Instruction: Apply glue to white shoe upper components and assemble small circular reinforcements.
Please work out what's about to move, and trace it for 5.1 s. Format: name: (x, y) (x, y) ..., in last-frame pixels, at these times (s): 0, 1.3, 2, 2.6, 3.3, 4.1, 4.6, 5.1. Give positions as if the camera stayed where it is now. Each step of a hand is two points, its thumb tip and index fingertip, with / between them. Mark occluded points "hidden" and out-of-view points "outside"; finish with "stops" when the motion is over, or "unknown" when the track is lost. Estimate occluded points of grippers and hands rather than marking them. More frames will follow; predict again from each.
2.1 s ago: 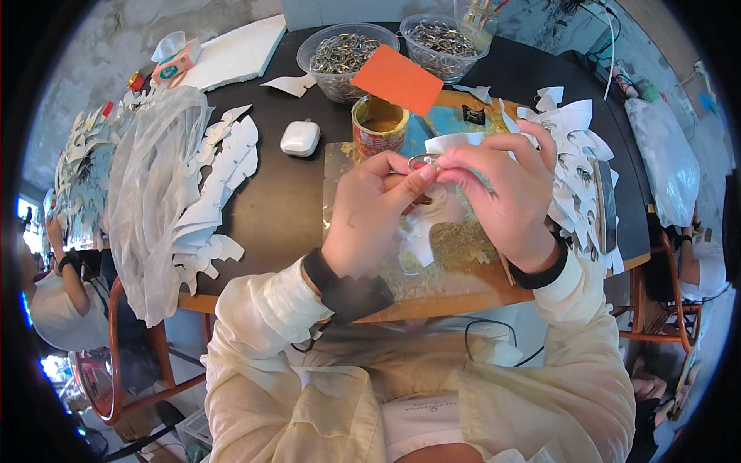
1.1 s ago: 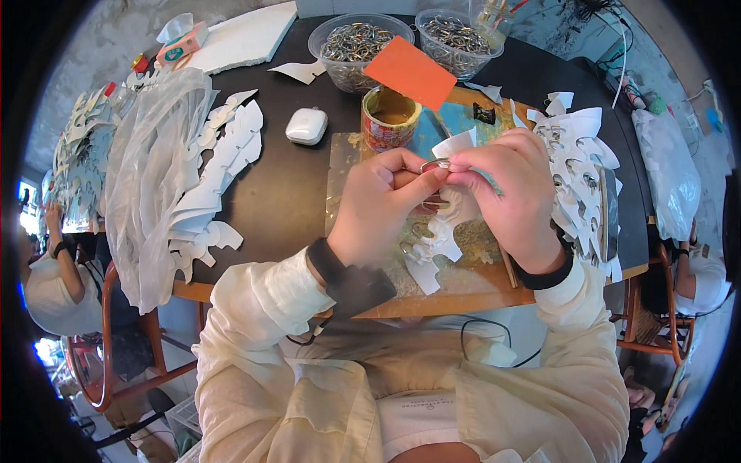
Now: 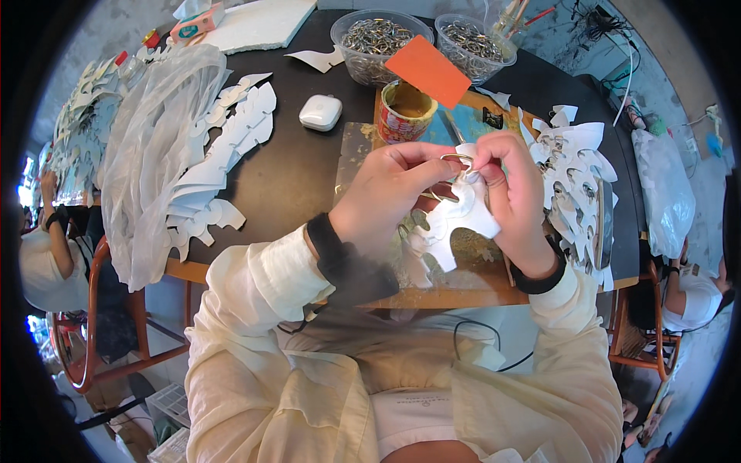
white shoe upper piece with metal rings: (465, 203) (459, 194) (469, 199) (465, 198) (477, 177) (448, 146) stops
left hand: (450, 162)/(461, 161) (443, 162)/(451, 152) (452, 173)/(458, 163) (465, 181)/(463, 176) (448, 161)/(441, 168) (437, 166)/(438, 174) (444, 177)/(440, 175) (444, 168)/(442, 175)
right hand: (479, 163)/(479, 163) (466, 156)/(472, 144) (473, 157)/(477, 152) (463, 158)/(488, 114) (467, 184)/(454, 155) (470, 168)/(485, 143) (468, 172)/(490, 152) (469, 176)/(487, 168)

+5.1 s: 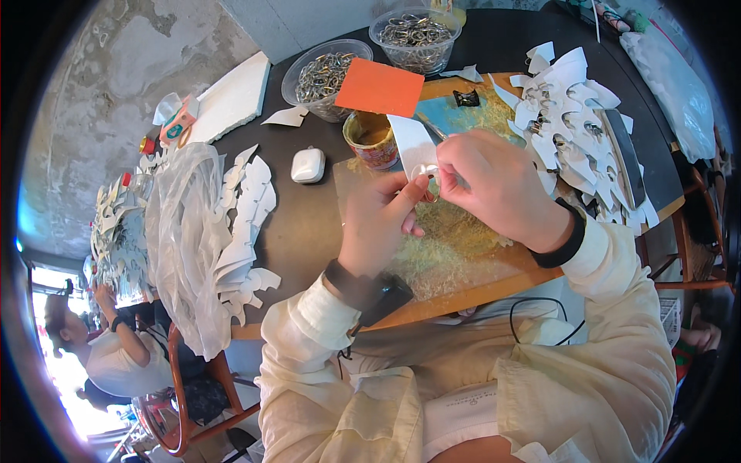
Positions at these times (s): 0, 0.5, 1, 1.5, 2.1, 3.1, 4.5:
white shoe upper piece with metal rings: (421, 156) (418, 154) (421, 154) (433, 162) (436, 170) (446, 181) (458, 183)
left hand: (422, 177)/(430, 181) (428, 181)/(432, 185) (433, 184)/(438, 181) (438, 190)/(438, 197) (418, 180)/(425, 193) (415, 183)/(436, 191) (438, 200)/(434, 216)
right hand: (447, 176)/(455, 164) (444, 177)/(447, 163) (442, 165)/(448, 156) (439, 168)/(453, 136) (436, 198)/(440, 194) (453, 212)/(442, 211) (451, 204)/(437, 192)

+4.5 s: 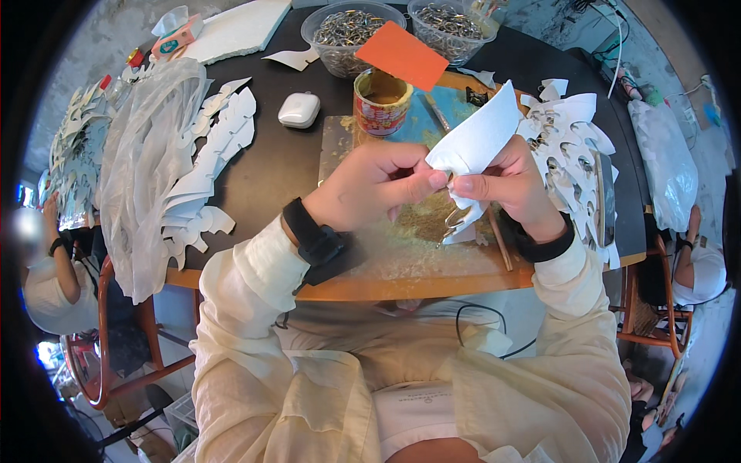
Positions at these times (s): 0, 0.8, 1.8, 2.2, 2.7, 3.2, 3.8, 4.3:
white shoe upper piece with metal rings: (465, 164) (461, 170) (460, 122) (470, 134) (476, 133) (495, 95) (632, 111) (610, 178)
left hand: (441, 174)/(427, 192) (435, 184)/(452, 188) (438, 158)/(437, 158) (446, 181)/(440, 178) (393, 106)/(439, 139) (402, 126)/(411, 123) (421, 156)/(438, 158) (419, 159)/(438, 155)
right hand: (455, 181)/(440, 167) (454, 186)/(436, 186) (451, 135)/(442, 140) (453, 141)/(447, 128) (516, 84)/(467, 90) (547, 74)/(495, 63) (601, 62)/(587, 69) (554, 137)/(556, 114)

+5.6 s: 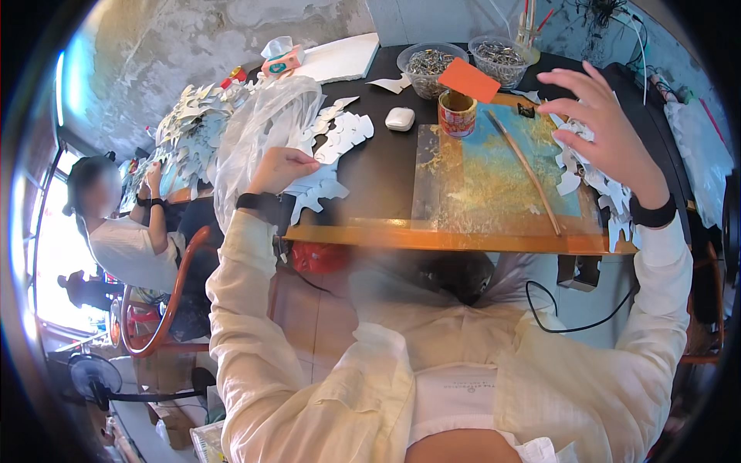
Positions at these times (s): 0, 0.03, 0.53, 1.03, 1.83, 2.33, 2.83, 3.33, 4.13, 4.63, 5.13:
white notched shoe upper piece: (338, 141) (338, 143) (330, 142) (329, 140) (329, 149) (413, 132) (482, 136) (503, 171) (496, 163) (486, 163) (482, 165)
wooden-handled glue brush: (527, 169) (527, 169) (527, 169) (527, 169) (527, 169) (527, 169) (527, 169) (527, 169) (558, 143) (614, 88) (517, 59)
left hand: (315, 168)/(313, 166) (315, 168)/(312, 167) (320, 171)/(319, 141) (305, 151)/(309, 142) (302, 177)/(314, 165) (368, 122)/(379, 117) (440, 133)/(440, 79) (458, 168)/(462, 168) (454, 164)/(454, 164) (445, 157)/(441, 155) (435, 161)/(435, 165)
right hand: (563, 128)/(553, 111) (557, 135)/(547, 119) (535, 182)/(527, 169) (551, 190)/(545, 182) (538, 196)/(534, 188) (498, 155)/(493, 95) (516, 134)/(498, 138) (547, 141)/(547, 168) (563, 151)/(567, 146) (610, 90)/(594, 89) (495, 63)/(495, 76)

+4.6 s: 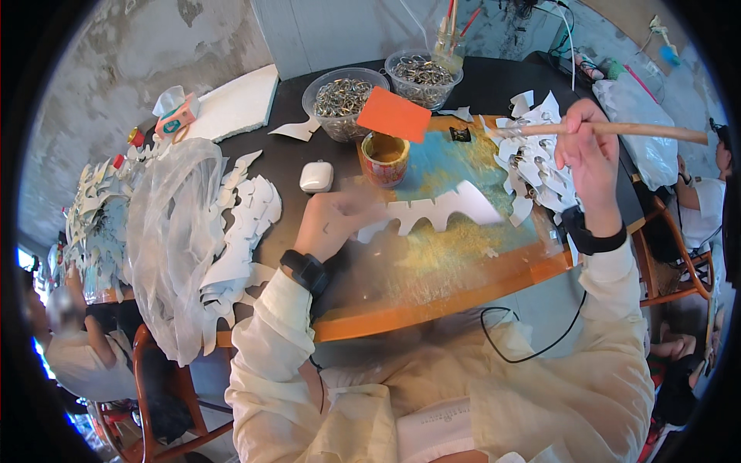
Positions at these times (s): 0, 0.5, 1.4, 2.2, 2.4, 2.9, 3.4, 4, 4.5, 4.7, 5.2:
wooden-handled glue brush: (602, 128) (463, 86) (476, 100) (496, 276) (488, 274) (486, 265) (490, 252) (503, 240) (500, 228) (502, 225) (500, 215)
left hand: (380, 214)/(374, 210) (369, 221)/(368, 223) (375, 222)/(375, 219) (381, 225)/(380, 226) (382, 227)/(382, 226) stops
right hand: (589, 123)/(565, 119) (434, 95)/(433, 110) (490, 84)/(479, 96) (493, 277)/(488, 259) (477, 271)/(475, 257) (475, 264)/(473, 251) (476, 249)/(473, 241) (478, 236)/(475, 232) (484, 219)/(477, 225) (487, 217)/(480, 225) (492, 204)/(481, 216)

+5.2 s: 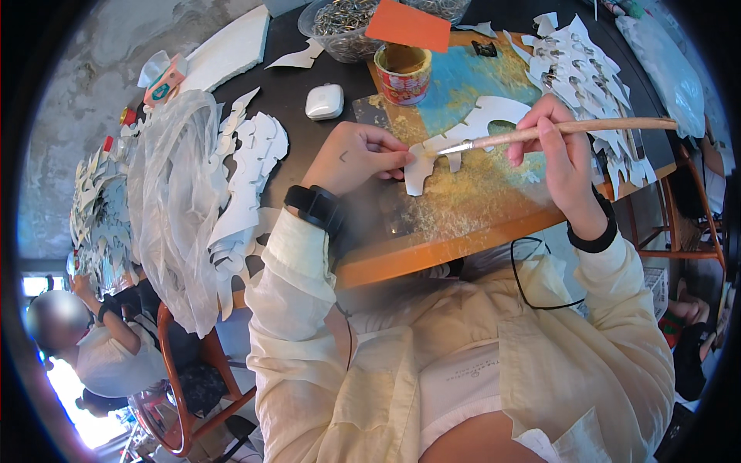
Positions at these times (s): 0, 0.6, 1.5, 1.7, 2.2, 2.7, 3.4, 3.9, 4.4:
wooden-handled glue brush: (550, 131) (541, 120) (555, 110) (544, 115) (527, 6) outside (581, 68) (551, 113) (560, 110)
right hand: (537, 119)/(524, 133) (528, 112)/(518, 127) (555, 98)/(540, 111) (524, 109)/(515, 121) (506, 5)/(494, 18) outside/(449, 16) (565, 58)/(557, 71) (530, 108)/(523, 120) (539, 106)/(532, 117)

